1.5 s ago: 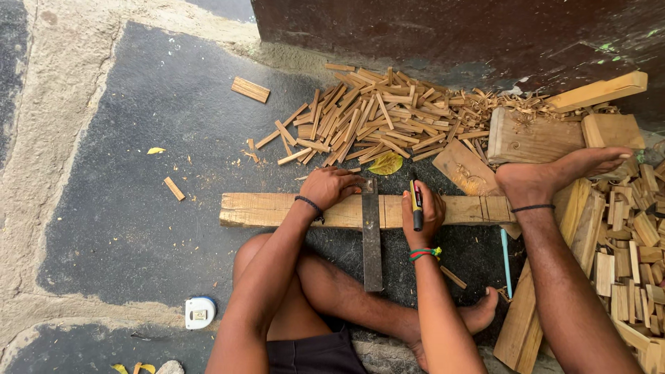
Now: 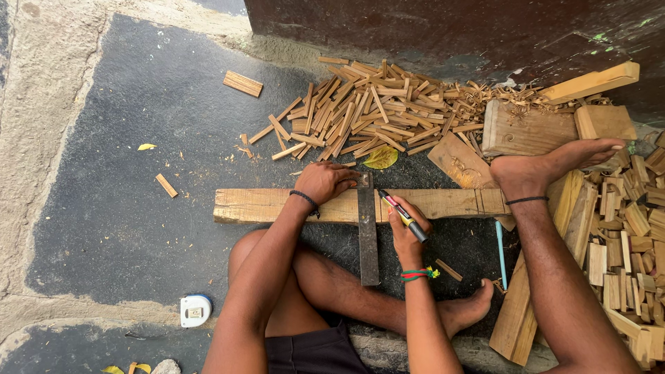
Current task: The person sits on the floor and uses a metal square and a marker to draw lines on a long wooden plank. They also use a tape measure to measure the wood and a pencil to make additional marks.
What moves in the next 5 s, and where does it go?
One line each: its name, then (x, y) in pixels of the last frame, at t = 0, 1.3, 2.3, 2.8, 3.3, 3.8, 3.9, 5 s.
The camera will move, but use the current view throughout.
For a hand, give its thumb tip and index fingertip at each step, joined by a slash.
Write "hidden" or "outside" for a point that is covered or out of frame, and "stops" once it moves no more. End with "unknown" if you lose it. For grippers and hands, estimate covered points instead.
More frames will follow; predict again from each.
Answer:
metal try square: (367, 221) (367, 224) (367, 225) (353, 222) (334, 226) (342, 211) (342, 225) (347, 221)
black and yellow marker: (403, 216) (407, 244) (421, 255) (452, 244) (474, 238) (453, 225) (440, 237) (390, 221)
left hand: (352, 184)/(355, 174) (354, 185)/(356, 176) (354, 185)/(355, 175) (336, 178)/(340, 171) (319, 180)/(318, 172) (329, 182)/(326, 173) (329, 182)/(329, 171) (328, 178)/(333, 172)
right hand: (392, 208)/(395, 198) (395, 237)/(395, 226) (405, 242)/(404, 236) (445, 234)/(448, 223) (471, 222)/(474, 213) (446, 224)/(450, 214) (432, 220)/(438, 210) (378, 216)/(384, 203)

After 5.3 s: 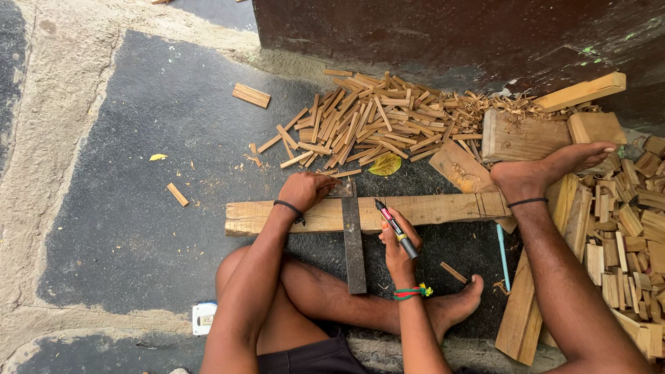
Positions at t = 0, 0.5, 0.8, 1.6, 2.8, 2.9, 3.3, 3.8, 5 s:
black and yellow marker: (396, 229) (392, 227) (388, 221) (385, 223) (391, 240) (391, 240) (391, 244) (396, 252) (386, 220)
right hand: (385, 223)/(389, 210) (382, 221)/(386, 210) (377, 215)/(381, 204) (374, 217)/(376, 206) (380, 235)/(379, 223) (380, 236)/(379, 224) (380, 241)/(379, 227) (386, 243)/(383, 238) (380, 216)/(377, 206)

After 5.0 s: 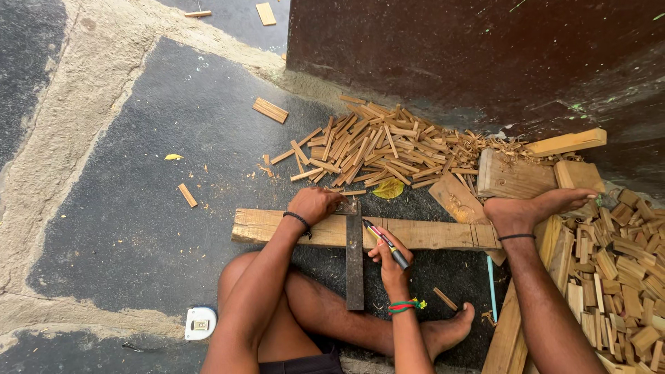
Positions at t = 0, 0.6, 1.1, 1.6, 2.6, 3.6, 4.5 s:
metal try square: (354, 247) (355, 248) (356, 248) (357, 249) (193, 186) (130, 297) (138, 301)
black and yellow marker: (387, 244) (387, 260) (392, 265) (396, 270) (481, 274) (485, 279) (442, 220)
white and blue tape measure: (201, 323) (201, 323) (201, 323) (201, 323) (201, 323) (201, 323) (175, 312)
left hand: (338, 202)/(344, 199) (339, 202)/(345, 199) (340, 201)/(347, 198) (340, 200)/(346, 197) (138, 198)/(126, 198) (98, 324)/(73, 331) (193, 306)/(151, 294)
right hand: (381, 240)/(378, 229) (379, 256)/(379, 244) (385, 261)/(382, 249) (389, 264)/(385, 256) (483, 273)/(485, 258) (479, 269)/(484, 258) (414, 231)/(435, 216)

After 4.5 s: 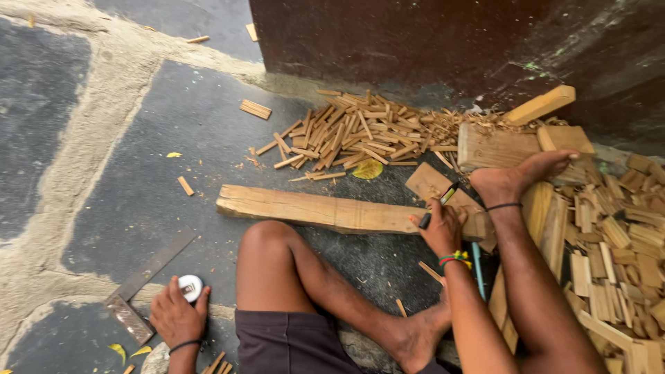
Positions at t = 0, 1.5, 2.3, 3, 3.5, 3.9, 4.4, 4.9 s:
long wooden plank: (343, 213) (334, 200) (328, 180) (326, 181) (313, 190) (337, 184) (340, 185) (364, 193)
black and yellow marker: (439, 206) (429, 215) (406, 219) (424, 239) (437, 229) (415, 251) (412, 258) (494, 272)
white and blue tape measure: (188, 288) (99, 213) (276, 220) (334, 190) (345, 208) (350, 205) (372, 215) (370, 222)
left hand: (208, 291)/(174, 277) (140, 225)/(72, 197) (294, 238)/(267, 198) (341, 206)/(326, 172) (348, 224)/(342, 191) (354, 224)/(349, 191) (371, 227)/(368, 192) (366, 232)/(352, 201)
right hand: (412, 220)/(431, 203) (395, 239)/(420, 213) (371, 231)/(396, 214) (404, 241)/(415, 230) (417, 230)/(430, 222) (394, 258)/(408, 249) (390, 262)/(401, 254) (471, 254)/(484, 245)

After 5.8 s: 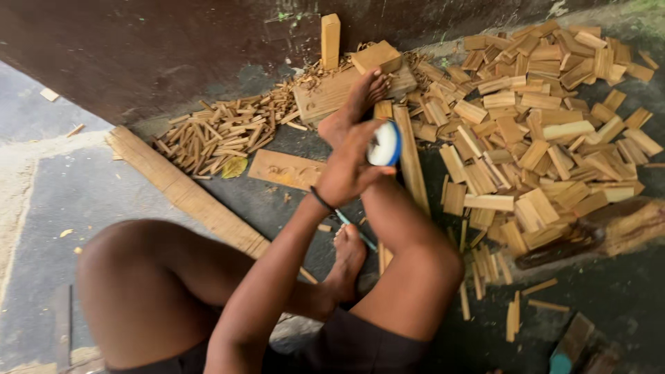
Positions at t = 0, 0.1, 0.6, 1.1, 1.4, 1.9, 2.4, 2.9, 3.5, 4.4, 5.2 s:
long wooden plank: (197, 199) (197, 199) (197, 199) (197, 199) (197, 199) (195, 203) (165, 222) stops
black and yellow marker: hidden hidden hidden hidden (287, 214) (282, 252) (265, 255) (268, 242) (229, 272) (237, 292) (260, 274)
white and blue tape measure: (383, 144) (408, 135) (304, 161) (194, 261) (197, 286) (189, 301) (188, 304) (205, 313) (225, 329) (242, 319) (250, 321)
left hand: (393, 172)/(382, 116) (410, 164)/(405, 110) (325, 181)/(304, 140) (218, 282)/(180, 253) (217, 303)/(183, 273) (206, 317)/(173, 287) (203, 320)/(174, 289) (219, 330)/(196, 291) (241, 340)/(200, 314) (231, 338)/(212, 334) (254, 333)/(248, 310)
right hand: (382, 94)/(395, 99) (393, 89)/(403, 95) (404, 85)/(413, 92) (353, 99)/(361, 99) (263, 203)/(271, 183) (268, 269)/(276, 252) (251, 272)/(253, 258) (247, 250)/(250, 227) (209, 287)/(214, 273) (227, 301)/(232, 299) (236, 278)/(243, 277)

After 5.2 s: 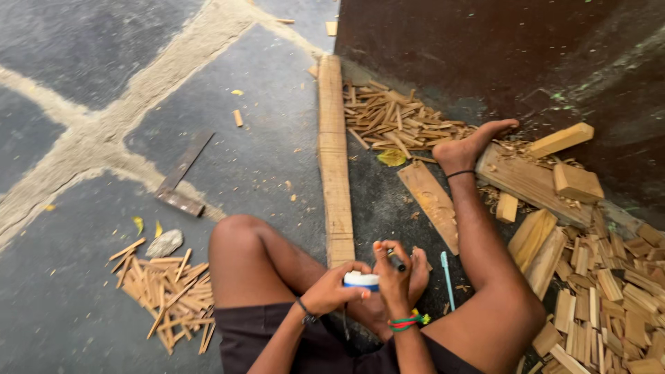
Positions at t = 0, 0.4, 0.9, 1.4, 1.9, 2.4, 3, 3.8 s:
black and yellow marker: (393, 258) (385, 262) (385, 307) (408, 304) (432, 284) (381, 240) (375, 239) (372, 238)
white and blue tape measure: (361, 282) (361, 281) (360, 336) (352, 343) (334, 307) (305, 267) (290, 264) (293, 262)
left hand: (367, 292)/(368, 273) (372, 293)/(366, 266) (369, 338)/(363, 319) (363, 342)/(348, 326) (345, 300)/(346, 291) (321, 255)/(315, 258) (304, 249)/(298, 252) (302, 250)/(297, 253)
right hand: (377, 244)/(375, 247) (372, 252)/(373, 255) (364, 306)/(371, 303) (389, 299)/(395, 301) (410, 274)/(419, 274) (368, 234)/(376, 235) (349, 246)/(361, 231) (348, 250)/(359, 234)

